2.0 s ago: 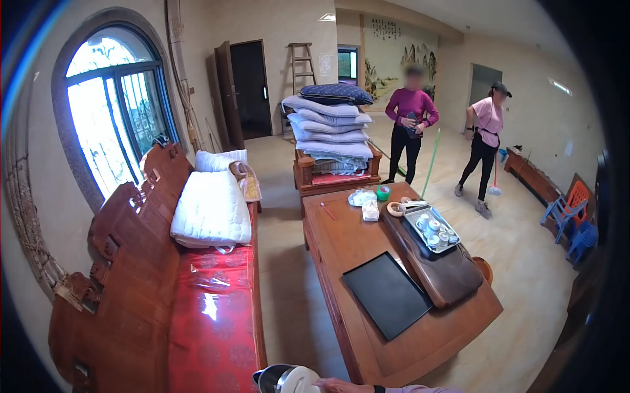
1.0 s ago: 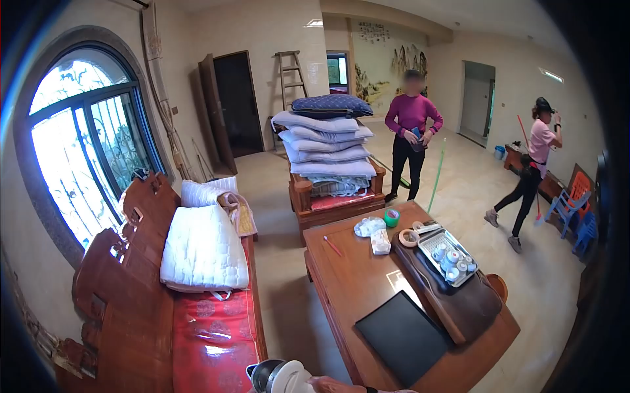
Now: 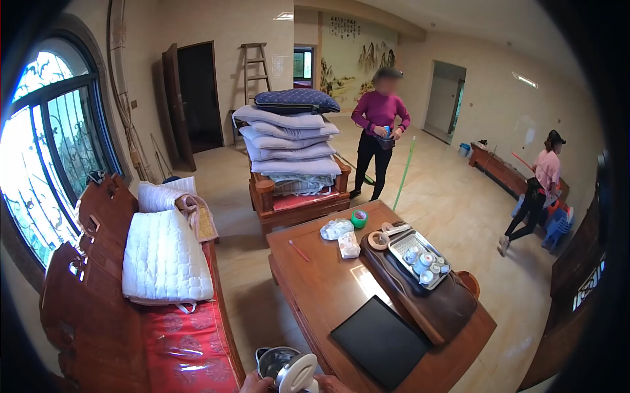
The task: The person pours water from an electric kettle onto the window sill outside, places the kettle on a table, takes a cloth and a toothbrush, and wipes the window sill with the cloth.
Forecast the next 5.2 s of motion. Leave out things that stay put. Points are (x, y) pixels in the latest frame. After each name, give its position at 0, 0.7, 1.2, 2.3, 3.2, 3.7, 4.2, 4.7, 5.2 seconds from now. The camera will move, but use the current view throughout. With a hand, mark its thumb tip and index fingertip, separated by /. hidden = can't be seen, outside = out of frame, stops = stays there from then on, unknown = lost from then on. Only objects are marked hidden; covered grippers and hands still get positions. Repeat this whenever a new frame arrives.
pale pink electric kettle: (283, 371) (268, 375) (266, 370) (269, 369) (271, 363) (251, 351) (198, 301) (159, 239) (151, 208)
left hand: (273, 380)/(278, 383) (257, 382)/(263, 379) (254, 380)/(262, 378) (259, 378)/(265, 377) (268, 373)/(271, 368) (227, 364)/(231, 360) (140, 354)/(139, 355) (90, 323)/(87, 324) (75, 260)/(68, 259)
right hand: outside/(308, 385) outside/(290, 386) (294, 392)/(290, 379) (303, 391)/(302, 372) (302, 378)/(296, 371) (280, 358)/(280, 350) (224, 298)/(226, 283) (177, 218)/(176, 220) (167, 184)/(166, 187)

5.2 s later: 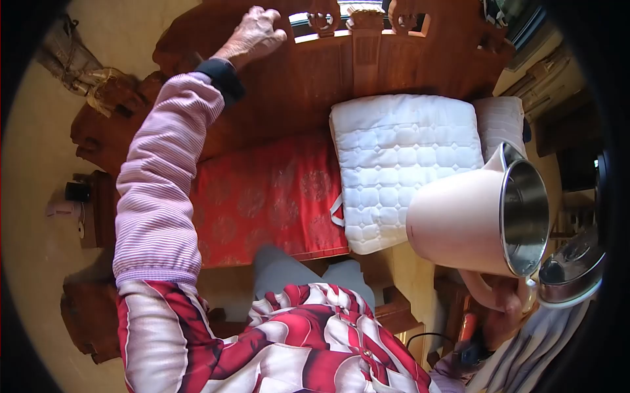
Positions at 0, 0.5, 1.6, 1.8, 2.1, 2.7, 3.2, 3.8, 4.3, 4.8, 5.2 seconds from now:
pale pink electric kettle: (476, 218) (479, 193) outside outside outside outside outside outside outside outside outside
left hand: (280, 29)/(273, 13) outside outside outside outside outside outside outside stops
right hand: (512, 295)/(511, 278) (508, 263)/(508, 266) unknown

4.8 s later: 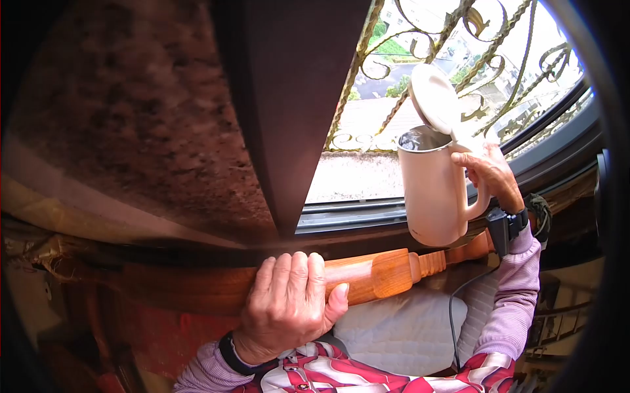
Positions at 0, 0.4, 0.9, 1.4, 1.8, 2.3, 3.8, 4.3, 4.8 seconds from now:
pale pink electric kettle: (433, 188) (420, 188) (407, 181) (428, 187) (436, 190) (439, 193) (439, 193) (439, 192) (435, 187)
left hand: (335, 285)/(311, 259) (342, 292)/(318, 266) (343, 288)/(322, 258) (347, 277)/(320, 249) (346, 280)/(325, 257) (349, 278)/(328, 266) stops
right hand: (456, 157)/(473, 176) (445, 182)/(452, 160) (435, 173)/(437, 152) (460, 181)/(461, 183) (464, 186)/(465, 187) (460, 195)/(462, 193) (460, 193)/(463, 192) stops

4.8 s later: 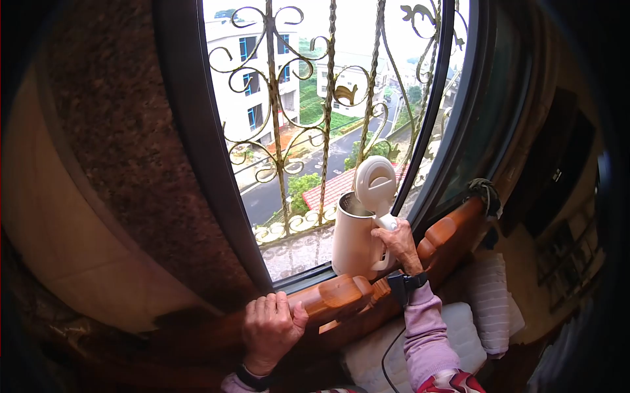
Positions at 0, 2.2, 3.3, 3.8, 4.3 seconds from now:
left hand: (297, 305)/(283, 300) outside/(359, 387) (368, 380)/(360, 371) (370, 373)/(364, 368) (367, 371)/(363, 365)

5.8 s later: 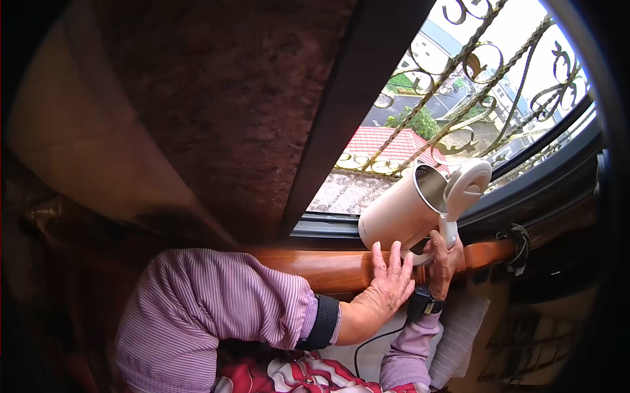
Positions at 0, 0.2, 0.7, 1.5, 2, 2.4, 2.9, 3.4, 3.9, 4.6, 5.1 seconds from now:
pale pink electric kettle: (406, 211) (406, 210) (393, 218) (381, 240) (402, 236) (397, 224) (396, 227) (402, 226) (407, 221) (419, 230) (440, 214)
left hand: (390, 298)/(409, 273) (385, 290)/(402, 265) (374, 295)/(393, 271) (359, 308)/(377, 288) (357, 305)/(375, 287) (358, 294)/(373, 276) (357, 292)/(373, 275) (356, 293)/(371, 275) (351, 294)/(365, 275) (366, 294)/(382, 276) (367, 270)/(390, 251)
right hand: (434, 230)/(438, 229) (435, 227)/(438, 228) (426, 209)/(431, 215) (401, 213)/(415, 211) (428, 209)/(437, 212) (438, 209)/(442, 211) (444, 211)/(442, 208) (456, 194)/(449, 197) (463, 186)/(453, 189) (466, 216)/(465, 211) (471, 221)/(471, 210)

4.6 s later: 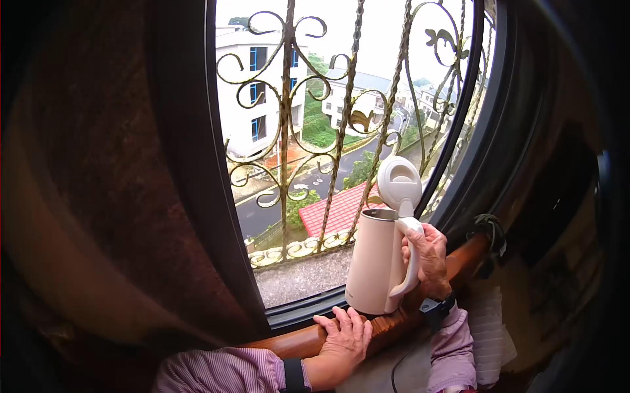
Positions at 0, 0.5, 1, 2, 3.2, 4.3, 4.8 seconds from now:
pale pink electric kettle: (378, 262) (386, 237) (390, 238) (368, 245) (369, 254) (351, 246) (355, 240)
left hand: (358, 341)/(366, 319) (344, 315)/(358, 290) (298, 325)/(325, 286) (291, 313)/(312, 295) (289, 321)/(313, 302) stops
right hand: (411, 227)/(410, 226) (415, 226)/(414, 221) (418, 226)/(414, 221) (407, 235)/(417, 224) (404, 241)/(412, 223) (364, 207)/(368, 199) (382, 192)/(380, 192)

